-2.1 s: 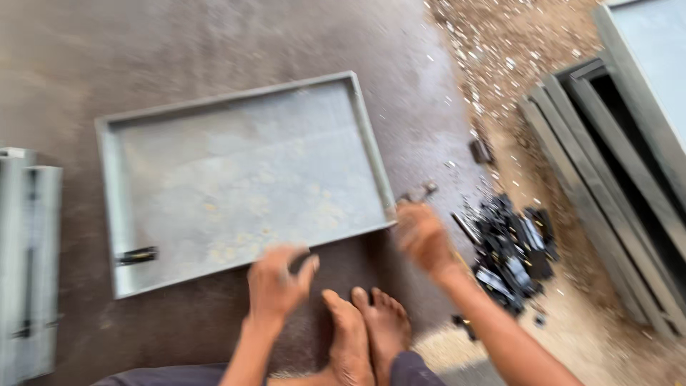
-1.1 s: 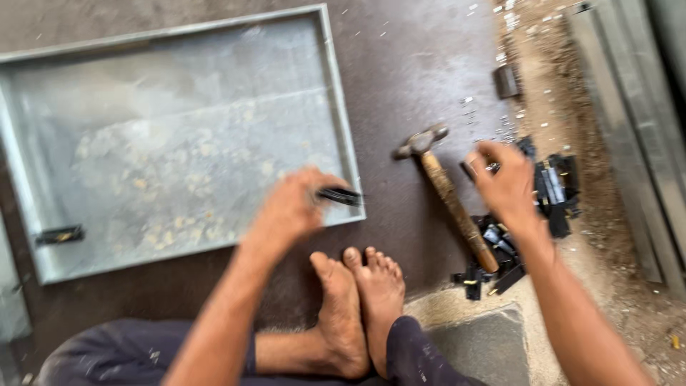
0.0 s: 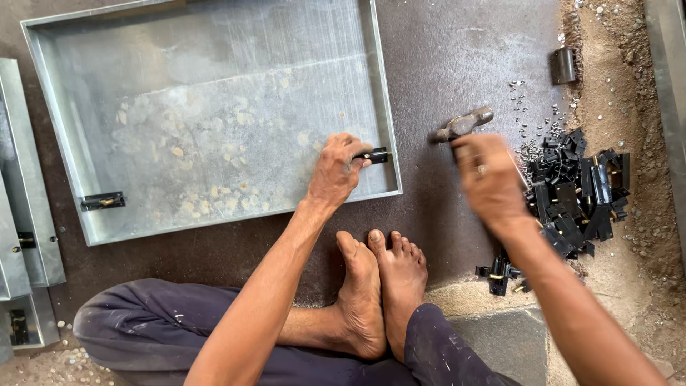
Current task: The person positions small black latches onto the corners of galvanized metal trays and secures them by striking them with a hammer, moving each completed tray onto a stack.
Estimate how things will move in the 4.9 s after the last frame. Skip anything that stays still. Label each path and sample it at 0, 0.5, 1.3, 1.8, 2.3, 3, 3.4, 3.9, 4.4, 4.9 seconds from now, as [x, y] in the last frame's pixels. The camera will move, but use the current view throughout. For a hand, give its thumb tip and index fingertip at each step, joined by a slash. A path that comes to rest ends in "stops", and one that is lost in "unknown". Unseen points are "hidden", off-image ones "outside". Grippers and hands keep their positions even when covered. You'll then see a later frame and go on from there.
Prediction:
wooden-handled ball-peen hammer: [468, 145] [468, 145] [468, 145] [489, 181] [446, 177] [489, 204] [517, 267] [492, 266] [483, 261] [568, 189]
black latch with brass bolt: [372, 157] [370, 156] [382, 143] [391, 142] [385, 143] [387, 144] [401, 163] stops
thin steel punch: [523, 171] [523, 171] [523, 171] [523, 171] [523, 171] [523, 171] [525, 180] [420, 121] [385, 116] [407, 138]
left hand: [368, 161]/[370, 153] [368, 162]/[370, 150] [377, 152]/[373, 142] [394, 148]/[380, 144] [384, 147]/[378, 144] [391, 154]/[390, 139] [509, 172]/[518, 168] [436, 124]/[451, 85] [397, 125]/[403, 117] [409, 146]/[413, 133]
right hand: [466, 147]/[465, 144] [397, 168]/[394, 161] [397, 154]/[407, 154] [490, 212]/[518, 204] [455, 221]/[453, 239] [494, 252]/[484, 277] [512, 312]/[497, 331] [501, 308]/[495, 330] [495, 306]/[488, 329] [550, 271]/[528, 285]

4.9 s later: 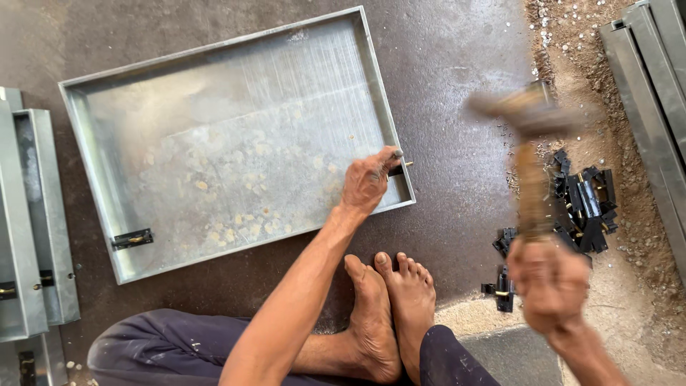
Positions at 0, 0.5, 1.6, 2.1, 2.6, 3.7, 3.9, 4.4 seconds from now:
wooden-handled ball-peen hammer: [532, 182] [458, 190] [482, 235] [477, 213] [466, 195] [505, 241] stops
black latch with brass bolt: [394, 169] [394, 169] [394, 169] [394, 169] [394, 169] [394, 169] [394, 169] [384, 121]
thin steel punch: [394, 157] [392, 159] [471, 288] stops
dark metal cylinder block: [533, 91] [533, 91] [455, 81] [395, 157] [400, 156] [484, 293] stops
left hand: [396, 161]/[398, 149] [387, 164]/[389, 155] [463, 94]/[466, 82] [391, 163]/[397, 148] [390, 159]/[394, 142] [390, 189]/[378, 171] [381, 170]/[373, 167] [351, 184]/[336, 186]
right hand: [528, 255]/[513, 275] [482, 233]/[485, 253] [495, 272]/[496, 293] [495, 256]/[492, 284] [484, 241]/[479, 250] [527, 187]/[539, 177] [518, 177]/[524, 171] [403, 181]/[408, 166]

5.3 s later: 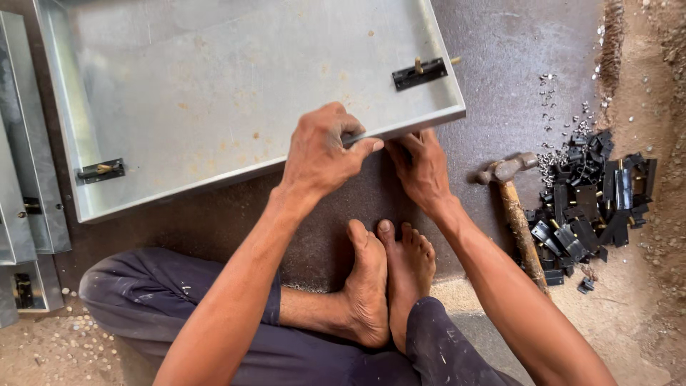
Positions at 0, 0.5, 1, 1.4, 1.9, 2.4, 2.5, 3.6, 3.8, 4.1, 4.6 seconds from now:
wooden-handled ball-peen hammer: [519, 222] [519, 222] [504, 196] [505, 212] [505, 212] [505, 212] [505, 212] [443, 156] [437, 162] [439, 168] [433, 160]
black latch with brass bolt: [419, 74] [424, 63] [407, 72] [429, 27] [414, 73] [427, 45] [420, 50] [407, 99] stops
left hand: [374, 148]/[358, 143] [374, 137]/[355, 133] [371, 143]/[359, 137] [374, 103]/[359, 95] [371, 149]/[356, 143] [370, 130]/[355, 125] [372, 136]/[357, 130] [372, 166]/[366, 160] stops
right hand: [392, 149]/[395, 137] [397, 130]/[402, 117] [482, 204]/[490, 190] [397, 112]/[403, 103] [411, 140]/[413, 133] [394, 123]/[397, 114] [401, 132]/[408, 116] [460, 219]/[455, 230] [456, 217]/[456, 235] [461, 224]/[460, 250] [451, 218]/[453, 240]

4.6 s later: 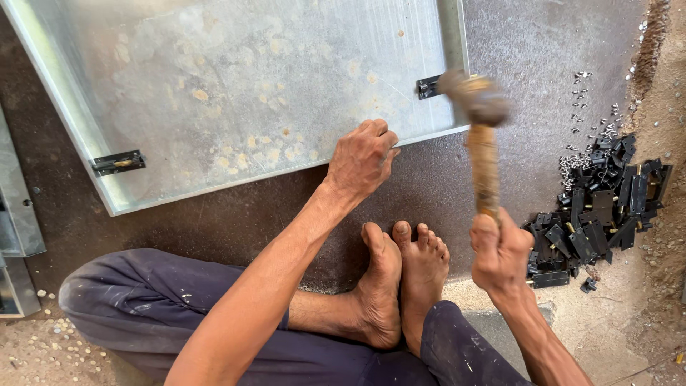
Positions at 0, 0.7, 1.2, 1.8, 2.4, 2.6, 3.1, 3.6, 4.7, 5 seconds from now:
galvanized metal tray with pale stains: [254, 62] [254, 62] [254, 62] [254, 62] [254, 62] [254, 62] [254, 62] [254, 62] [255, 69] [261, 136]
wooden-handled ball-peen hammer: [485, 166] [485, 162] [621, 196] [643, 210] [555, 186] outside [498, 154] [528, 130] [523, 267] [523, 267]
black latch with brass bolt: [433, 86] [433, 86] [433, 86] [433, 86] [433, 86] [433, 86] [433, 86] [433, 86] [444, 112] [442, 195]
thin steel punch: [558, 323] [558, 323] [558, 323] [500, 180] [462, 89] [461, 87] [413, 16] [417, 3] hidden hidden
left hand: [396, 153]/[390, 146] [419, 79]/[400, 66] [451, 124]/[467, 118] [463, 238]/[477, 237] [438, 84]/[450, 73] [436, 85]/[450, 70] [417, 55]/[401, 33] [425, 49]/[402, 19] [414, 139]/[393, 148] [258, 224]/[267, 217]
right hand: [483, 220]/[477, 237] [485, 206]/[478, 231] [591, 254]/[558, 260] [605, 263]/[566, 269] [551, 243]/[524, 259] [615, 256]/[579, 265] [509, 215]/[496, 240] [521, 195]/[504, 214] [423, 186]/[435, 157] [415, 233]/[412, 218]

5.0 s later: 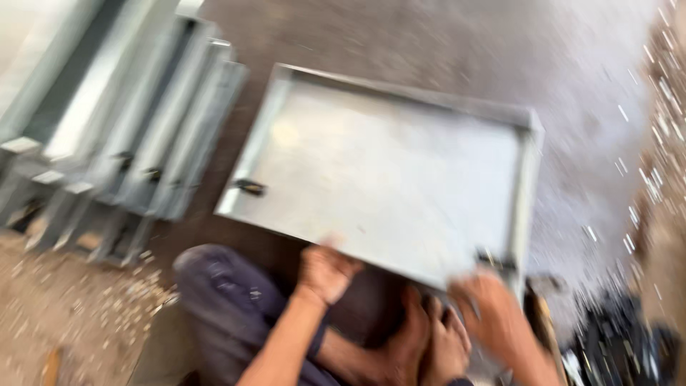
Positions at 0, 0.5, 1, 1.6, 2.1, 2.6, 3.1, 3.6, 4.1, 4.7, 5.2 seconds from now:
galvanized metal tray with pale stains: [391, 177] outside outside hidden hidden hidden hidden hidden hidden hidden hidden
shiny galvanized metal tray: hidden hidden hidden outside outside [442, 147] [382, 148] [360, 157] stops
black latch with brass bolt: [495, 261] [349, 99] outside hidden hidden hidden hidden hidden hidden hidden hidden
black latch with brass bolt: hidden hidden hidden hidden hidden hidden hidden hidden [585, 360] [448, 178] [483, 144]
left hand: [355, 238]/[360, 237] [120, 103]/[8, 45] outside [441, 212]/[448, 193] [610, 302]/[598, 272] [365, 214]/[366, 214] [444, 366]/[423, 344] [449, 382]/[435, 354] [380, 283]/[365, 265] [444, 182]/[453, 163] [473, 144]/[486, 136]
right hand: [458, 298]/[458, 284] [303, 169]/[292, 148] [311, 195]/[298, 189] [600, 217]/[620, 201] outside [425, 279]/[434, 266] [408, 275]/[412, 261] [573, 357]/[586, 345] [574, 357]/[577, 351] [593, 241]/[598, 243] [538, 163]/[536, 159]

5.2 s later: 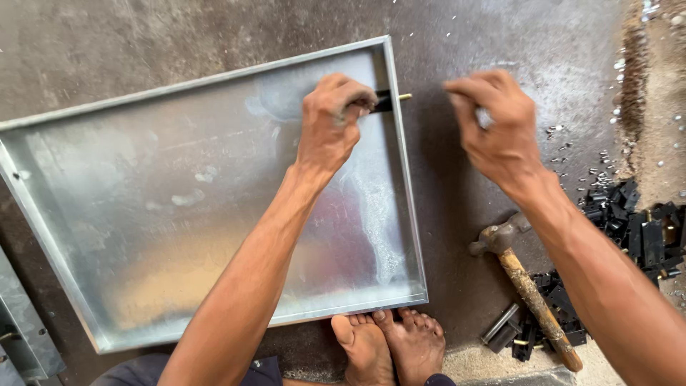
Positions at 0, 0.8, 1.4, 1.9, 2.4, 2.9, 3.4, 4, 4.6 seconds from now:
shiny galvanized metal tray: [223, 198] [248, 187] [245, 199] stops
wooden-handled ball-peen hammer: [530, 294] [530, 294] [516, 291] [504, 211] [467, 137] [450, 135] [681, 195] [599, 201] [527, 191]
black latch with brass bolt: [377, 102] [396, 95] [408, 104] [401, 106] [392, 108] [397, 109] [416, 111] stops
thin steel punch: [499, 323] [499, 323] [499, 323] [499, 323] [499, 323] [499, 323] hidden hidden [420, 52]
left hand: [366, 107]/[375, 91] [389, 106]/[382, 92] [398, 111]/[391, 99] [398, 110]/[389, 102] [393, 107]/[386, 107] [393, 106]/[387, 107] [479, 330]/[499, 327] [482, 274]/[493, 283] [426, 70]/[419, 63]
right hand: [460, 95]/[455, 90] [416, 110]/[429, 109] [515, 316]/[541, 308] [506, 270]/[505, 260] [480, 197]/[483, 222] [478, 195]/[483, 224] [654, 272]/[611, 288] [598, 269]/[573, 291] [548, 251]/[537, 277]

